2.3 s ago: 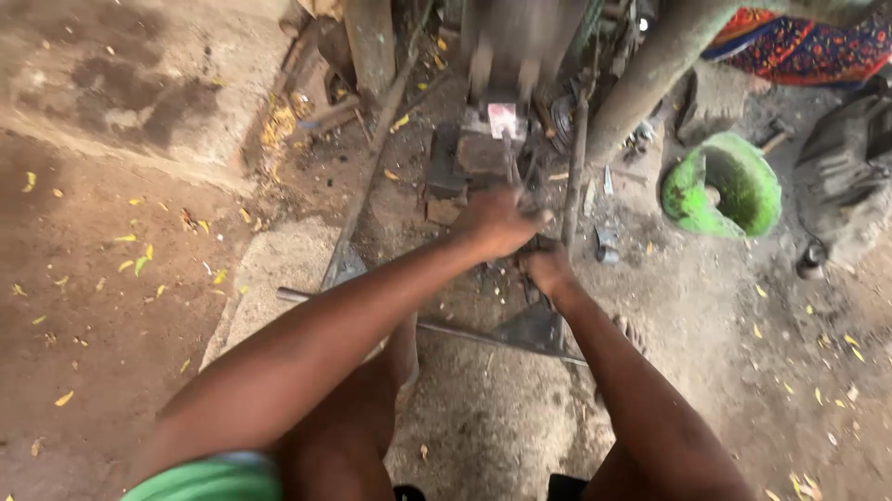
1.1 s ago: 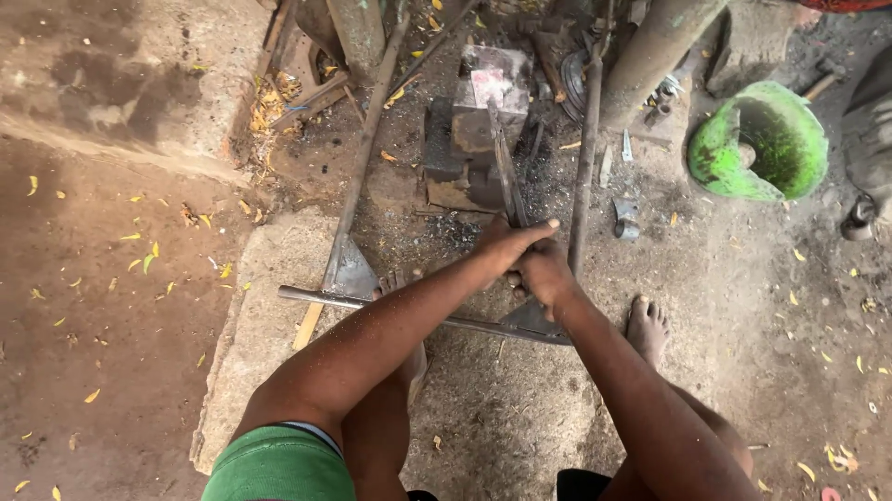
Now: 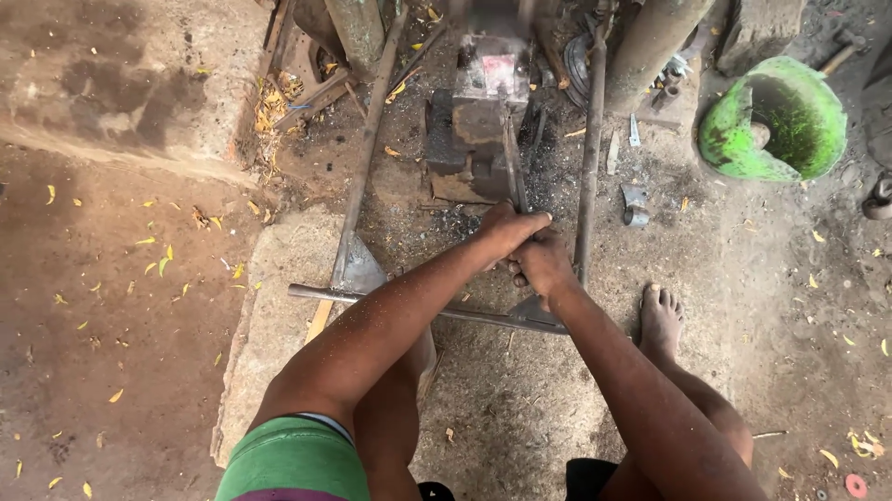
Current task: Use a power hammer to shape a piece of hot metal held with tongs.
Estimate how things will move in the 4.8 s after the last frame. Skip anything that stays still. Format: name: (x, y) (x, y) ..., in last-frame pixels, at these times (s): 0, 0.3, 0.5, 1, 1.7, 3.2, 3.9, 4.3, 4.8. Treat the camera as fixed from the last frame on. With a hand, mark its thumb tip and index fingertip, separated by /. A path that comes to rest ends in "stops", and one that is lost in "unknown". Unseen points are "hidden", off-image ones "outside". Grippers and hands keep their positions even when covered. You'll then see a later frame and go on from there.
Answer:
flat piece of hot metal: (499, 74) (495, 78) (481, 80) (500, 90) (505, 87) (496, 103) (496, 76) (487, 91) (502, 75)
left hand: (546, 220)/(530, 232) (543, 221)/(532, 233) (536, 223)/(529, 233) (541, 221)/(531, 236) (553, 237)/(543, 250) (550, 244)/(541, 256) (544, 216)/(534, 235) (532, 220)/(523, 236) (541, 217)/(531, 233)
right hand: (510, 250)/(509, 251) (510, 251)/(508, 253) (507, 252)/(504, 254) (508, 248)/(508, 249) (525, 264)/(522, 269) (523, 273)/(520, 282) (511, 249)/(508, 251) (503, 252)/(500, 258) (507, 248)/(507, 252)

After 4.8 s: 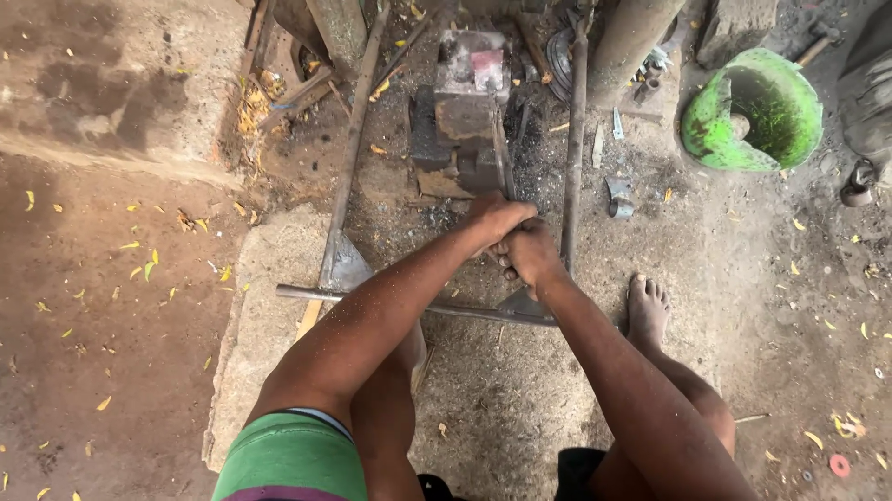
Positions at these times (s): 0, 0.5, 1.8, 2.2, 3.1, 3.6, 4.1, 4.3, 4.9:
long metal tongs: (505, 161) (508, 161) (513, 170) (510, 166) (508, 179) (508, 178) (498, 180) (509, 176) (524, 172)
flat piece of hot metal: (486, 68) (493, 68) (490, 80) (484, 73) (481, 93) (480, 94) (470, 97) (485, 92) (507, 86)
left hand: (531, 211)/(521, 227) (533, 209)/(525, 230) (548, 214)/(538, 233) (542, 214)/(532, 231) (548, 231)/(535, 245) (547, 228)/(537, 244) (535, 224)/(524, 240) (545, 229)/(532, 242) (554, 226)/(541, 236)
right hand: (497, 243)/(497, 247) (499, 239)/(499, 245) (519, 251)/(516, 261) (516, 250)/(514, 256) (520, 266)/(517, 278) (521, 264)/(518, 276) (512, 264)/(510, 272) (518, 265)/(515, 272) (524, 260)/(520, 264)

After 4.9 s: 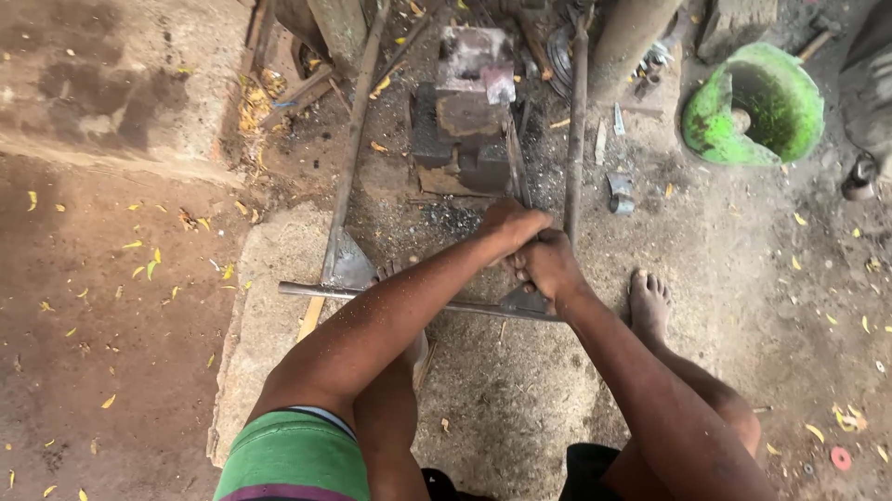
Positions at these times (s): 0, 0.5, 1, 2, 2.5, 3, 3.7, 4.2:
long metal tongs: (517, 168) (520, 163) (501, 157) (489, 166) (497, 170) (502, 158) (504, 162) (509, 167)
flat piece of hot metal: (498, 84) (503, 73) (475, 70) (464, 88) (467, 88) (479, 72) (483, 78) (485, 81)
left hand: (548, 222)/(535, 233) (547, 215)/(535, 223) (533, 200)/(519, 217) (526, 210)/(515, 227) (535, 220)/(522, 237) (532, 201)/(521, 210) (534, 209)/(525, 219) (542, 214)/(531, 222)
right hand: (518, 256)/(514, 260) (517, 244)/(512, 249) (504, 241)/(502, 245) (504, 252)/(500, 255) (511, 262)/(509, 271) (507, 238)/(503, 240) (509, 247)/(505, 253) (517, 252)/(513, 260)

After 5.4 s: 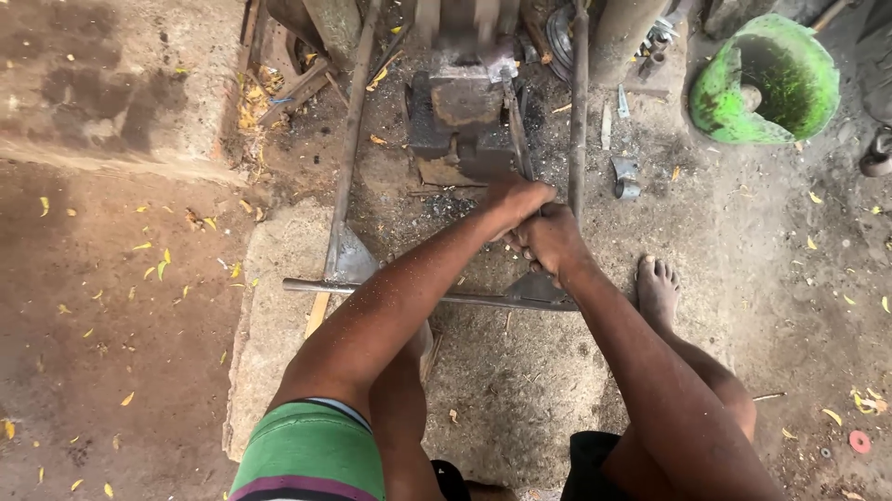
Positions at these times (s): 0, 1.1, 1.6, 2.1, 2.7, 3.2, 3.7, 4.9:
long metal tongs: (520, 147) (526, 148) (519, 162) (498, 163) (499, 164) (501, 143) (492, 144) (491, 159)
flat piece of hot metal: (500, 64) (503, 66) (488, 78) (466, 83) (466, 82) (480, 56) (466, 63) (461, 78)
left hand: (549, 196)/(539, 205) (560, 203)/(548, 214) (553, 205)/(541, 218) (538, 211)/(527, 223) (536, 211)/(526, 222) (530, 187)/(519, 200) (527, 181)/(517, 202) (526, 212)/(521, 223)
right hand: (521, 233)/(518, 235) (530, 239)/(527, 244) (527, 246)/(523, 251) (515, 251)/(512, 259) (512, 253)/(510, 256) (501, 228)/(498, 226) (494, 229)/(493, 228) (502, 250)/(501, 248)

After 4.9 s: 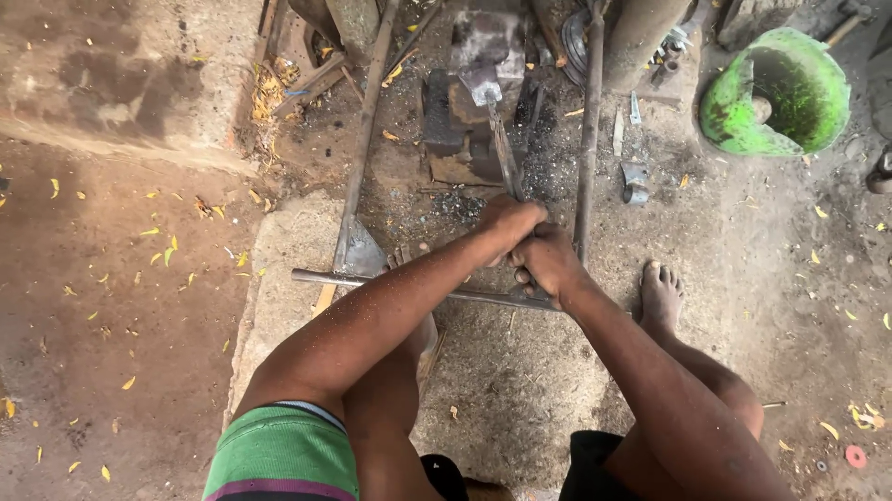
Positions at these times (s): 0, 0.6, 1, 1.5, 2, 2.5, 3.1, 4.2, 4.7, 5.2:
long metal tongs: (507, 167) (520, 143) (519, 148) (523, 156) (524, 159) (534, 151) (542, 147) (529, 155) (521, 158) (508, 155)
flat piece of hot metal: (482, 85) (503, 57) (499, 70) (503, 73) (501, 74) (520, 76) (521, 63) (501, 72) (490, 76) (477, 73)
left hand: (540, 221)/(534, 232) (547, 194)/(543, 206) (549, 197)/(544, 208) (550, 208)/(546, 215) (555, 210)/(550, 221) (560, 203)/(554, 210) (567, 200)/(562, 205) (563, 208)/(557, 215) (554, 205)/(548, 216) (541, 205)/(535, 212)
right hand: (515, 259)/(514, 257) (519, 229)/(518, 227) (519, 233)/(519, 233) (524, 240)/(524, 241) (529, 245)/(529, 249) (535, 235)/(532, 235) (540, 232)/(539, 229) (541, 243)/(539, 246) (534, 244)/(531, 245) (521, 244)/(520, 245)

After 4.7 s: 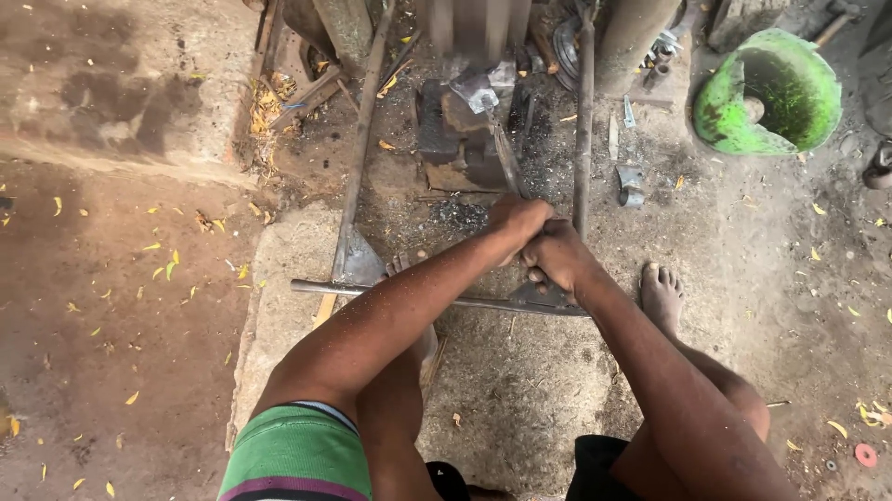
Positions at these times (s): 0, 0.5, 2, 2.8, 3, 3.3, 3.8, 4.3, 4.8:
long metal tongs: (510, 170) (497, 167) (486, 143) (477, 145) (472, 145) (474, 147) (474, 153) (482, 164) (489, 155)
flat piece of hot metal: (475, 92) (463, 89) (462, 63) (448, 66) (441, 76) (446, 71) (444, 84) (455, 89) (470, 76)
left hand: (545, 215)/(540, 226) (532, 215)/(527, 223) (518, 181)/(512, 195) (509, 183)/(504, 193) (508, 184)/(502, 195) (508, 184)/(503, 198) (508, 190)/(507, 203) (515, 201)/(512, 216) (522, 199)/(517, 211)
right hand: (527, 254)/(523, 256) (514, 255)/(512, 256) (498, 225)/(496, 226) (496, 225)/(491, 223) (495, 227)/(491, 225) (495, 228)/(491, 226) (496, 234)/(492, 233) (501, 244)/(497, 245) (504, 239)/(499, 239)

